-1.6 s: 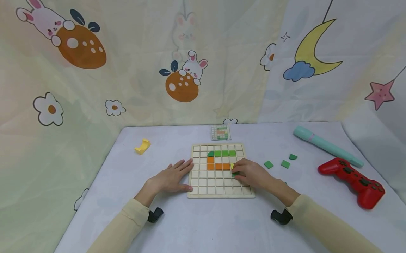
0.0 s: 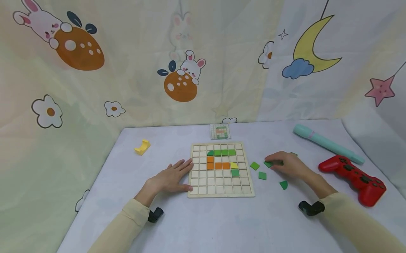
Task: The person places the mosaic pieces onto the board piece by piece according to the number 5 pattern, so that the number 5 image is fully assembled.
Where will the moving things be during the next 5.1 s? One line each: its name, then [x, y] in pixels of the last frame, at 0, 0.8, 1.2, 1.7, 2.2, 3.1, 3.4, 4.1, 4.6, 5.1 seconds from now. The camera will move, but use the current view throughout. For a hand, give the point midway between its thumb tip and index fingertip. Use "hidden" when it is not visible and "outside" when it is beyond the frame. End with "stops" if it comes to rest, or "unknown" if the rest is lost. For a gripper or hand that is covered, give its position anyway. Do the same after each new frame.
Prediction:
green square tile: [268, 164] [245, 174] [236, 179] stops
green quarter-circle tile: [294, 154] [294, 154] [294, 154] [294, 154] [294, 154] [293, 153] [293, 154] [277, 155] [246, 180] [238, 188]
right hand: [272, 165] [246, 175] [236, 181] [236, 184] [238, 183] [293, 155] [292, 156] [276, 159] [247, 184] [236, 192]

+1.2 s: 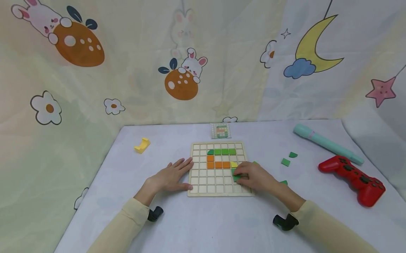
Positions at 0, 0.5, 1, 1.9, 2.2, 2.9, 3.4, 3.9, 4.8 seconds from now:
green quarter-circle tile: [293, 155] [293, 155] [293, 155] [294, 153] [293, 154] [277, 155] [247, 179] [238, 187] [236, 188]
right hand: [237, 180] [236, 184] [239, 182] [293, 155] [293, 156] [276, 158] [247, 183] [237, 191] [236, 193]

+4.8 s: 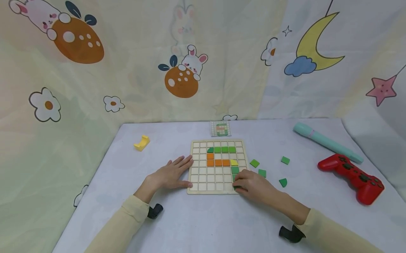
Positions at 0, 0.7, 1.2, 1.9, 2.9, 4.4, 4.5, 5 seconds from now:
green square tile: [262, 173] [262, 173] [262, 173] [252, 173] [229, 186] stops
right hand: [236, 191] [252, 179] [262, 177] [250, 177] [227, 190] [277, 164] [282, 163] [286, 161]

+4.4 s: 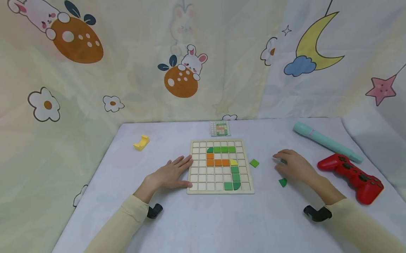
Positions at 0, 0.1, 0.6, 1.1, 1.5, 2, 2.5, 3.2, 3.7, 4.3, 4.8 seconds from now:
green square tile: [284, 161] [284, 161] [285, 159] [275, 161] [248, 167] [221, 184] stops
right hand: [276, 164] [282, 163] [285, 161] [276, 162] [248, 170] [220, 187] [219, 190] [227, 185] [272, 185] [280, 186] [278, 187]

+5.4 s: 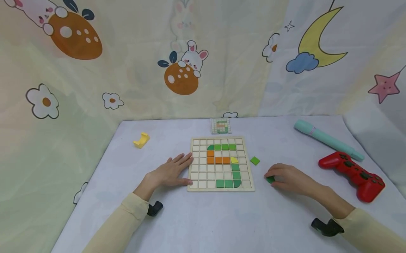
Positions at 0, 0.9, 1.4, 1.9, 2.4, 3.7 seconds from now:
green quarter-circle tile: [271, 179] [214, 183] stops
right hand: [271, 183] [210, 188] [210, 188] [227, 175] [256, 163] [259, 161]

